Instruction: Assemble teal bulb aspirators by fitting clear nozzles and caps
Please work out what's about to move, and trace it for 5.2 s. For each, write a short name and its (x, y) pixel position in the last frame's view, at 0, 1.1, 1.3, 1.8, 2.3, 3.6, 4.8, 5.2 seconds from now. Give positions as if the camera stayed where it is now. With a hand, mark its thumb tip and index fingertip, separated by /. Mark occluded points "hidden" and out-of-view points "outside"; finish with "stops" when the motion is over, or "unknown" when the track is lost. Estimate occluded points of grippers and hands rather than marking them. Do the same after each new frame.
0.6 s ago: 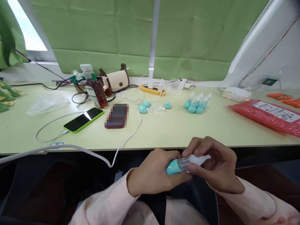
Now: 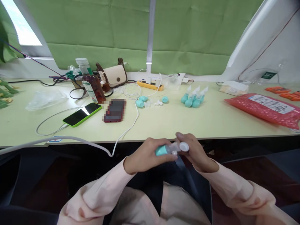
teal aspirator bulb: (162, 151) (150, 133) stops
clear plastic nozzle: (173, 149) (154, 121) (153, 122) (153, 122) (154, 123) (154, 123) (151, 121) (151, 120)
left hand: (176, 156)/(173, 153) (154, 122)/(157, 121) (154, 122)/(157, 120) (154, 122)/(158, 122) (153, 122)/(158, 123) (155, 124)/(157, 127) (152, 123)/(155, 121) (152, 122)/(153, 120)
right hand: (177, 131)/(184, 149) (158, 123)/(157, 119) (158, 124)/(156, 122) (158, 124)/(156, 122) (158, 125)/(156, 124) (159, 124)/(158, 126) (156, 123)/(154, 123) (156, 123)/(155, 124)

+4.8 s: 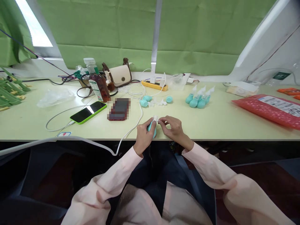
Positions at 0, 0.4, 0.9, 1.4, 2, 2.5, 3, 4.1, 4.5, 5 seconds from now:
teal aspirator bulb: (153, 131) (153, 130) (152, 130) (152, 129) (151, 125) (152, 125) (155, 125) (152, 118) (154, 113) (153, 110)
clear plastic nozzle: (156, 120) (155, 119) (155, 119) (155, 119) (157, 120) (160, 118) (162, 121) hidden hidden hidden
left hand: (157, 122)/(159, 120) (156, 121)/(158, 119) (156, 121)/(157, 118) (156, 122)/(157, 118) (159, 123)/(156, 119) (160, 124)/(157, 121) (162, 126)/(161, 126) (149, 120)/(150, 109) (150, 122)/(153, 111) (152, 124)/(154, 116)
right hand: (160, 122)/(159, 123) (161, 123)/(159, 123) (159, 123)/(157, 121) (159, 122)/(158, 122) (161, 111)/(161, 113) (155, 119)/(161, 122) (156, 114)/(164, 122) (155, 124)/(153, 113) (153, 116)/(153, 110) (152, 112)/(152, 108)

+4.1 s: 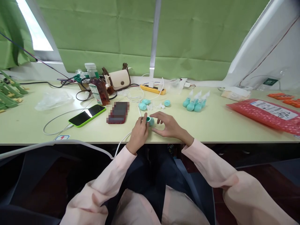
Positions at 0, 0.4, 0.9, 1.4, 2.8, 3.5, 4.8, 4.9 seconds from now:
teal aspirator bulb: (150, 121) (152, 117) (152, 113) stops
teal aspirator bulb: (190, 106) (190, 106) (190, 106) hidden (156, 130) (159, 130) stops
left hand: (148, 124)/(149, 113) (149, 125)/(152, 115) (151, 127)/(153, 120) (152, 128)/(152, 123) (152, 123)/(148, 131) (150, 123)/(148, 124) (152, 124)/(153, 127) (152, 124)/(153, 126)
right hand: (154, 127)/(152, 117) (152, 120)/(152, 114) (151, 116)/(151, 112) (172, 101)/(174, 97) (149, 135)/(149, 131) (152, 123)/(153, 128) (154, 118)/(151, 121) (154, 118)/(151, 120)

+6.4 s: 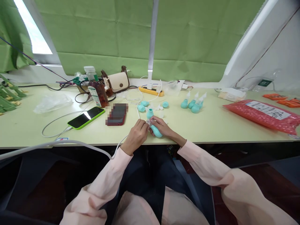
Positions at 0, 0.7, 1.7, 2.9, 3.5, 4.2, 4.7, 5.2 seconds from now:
teal aspirator bulb: (157, 131) (157, 131) (156, 130) (158, 132) (157, 133) (167, 121) (168, 110) (169, 111)
clear plastic nozzle: (150, 124) (149, 123) (150, 121) (150, 125) (152, 126) (142, 123) (151, 128) hidden
left hand: (149, 127)/(150, 129) (148, 126)/(149, 128) (150, 125)/(151, 128) (143, 123)/(146, 120) (154, 126)/(149, 134) (146, 120)/(143, 128) (152, 130)/(156, 125) (149, 126)/(154, 124)
right hand: (151, 120)/(152, 124) (151, 119)/(151, 124) (153, 120)/(151, 121) (153, 124)/(152, 124) (153, 122)/(155, 130) (170, 106)/(162, 117) (166, 107)/(167, 106) (170, 105)/(172, 102)

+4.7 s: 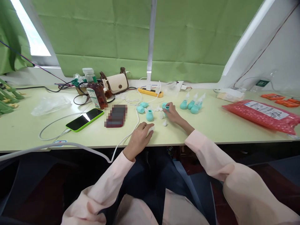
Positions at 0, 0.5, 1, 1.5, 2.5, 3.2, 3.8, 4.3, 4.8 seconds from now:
teal aspirator bulb: (195, 109) (195, 109) hidden hidden (195, 106) (169, 112) (167, 117) (168, 114) (165, 115)
clear plastic nozzle: hidden hidden hidden hidden hidden (166, 110) (162, 116) (166, 112) (163, 111)
white pointed cap: hidden hidden hidden hidden (200, 99) (163, 107) (160, 109) (158, 111) hidden
left hand: (151, 131)/(155, 126) (148, 127)/(153, 125) (150, 124)/(155, 121) (171, 130)/(179, 128) (164, 107)/(169, 106) (160, 104)/(159, 110) (164, 113)/(165, 113) (160, 113)/(160, 110) (161, 111)/(160, 108)
right hand: (164, 108)/(166, 107) (169, 106)/(171, 103) (189, 102)/(193, 97) (190, 104)/(206, 94) (193, 106)/(197, 105) (164, 114)/(165, 113) (160, 116)/(161, 116) (161, 115)/(161, 112) (162, 116)/(162, 113)

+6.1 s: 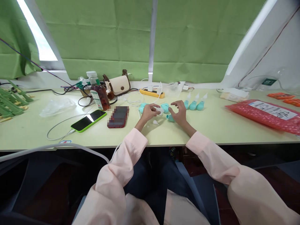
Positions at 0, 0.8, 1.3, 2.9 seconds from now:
right hand: (169, 109)/(170, 106) (165, 111)/(163, 111) stops

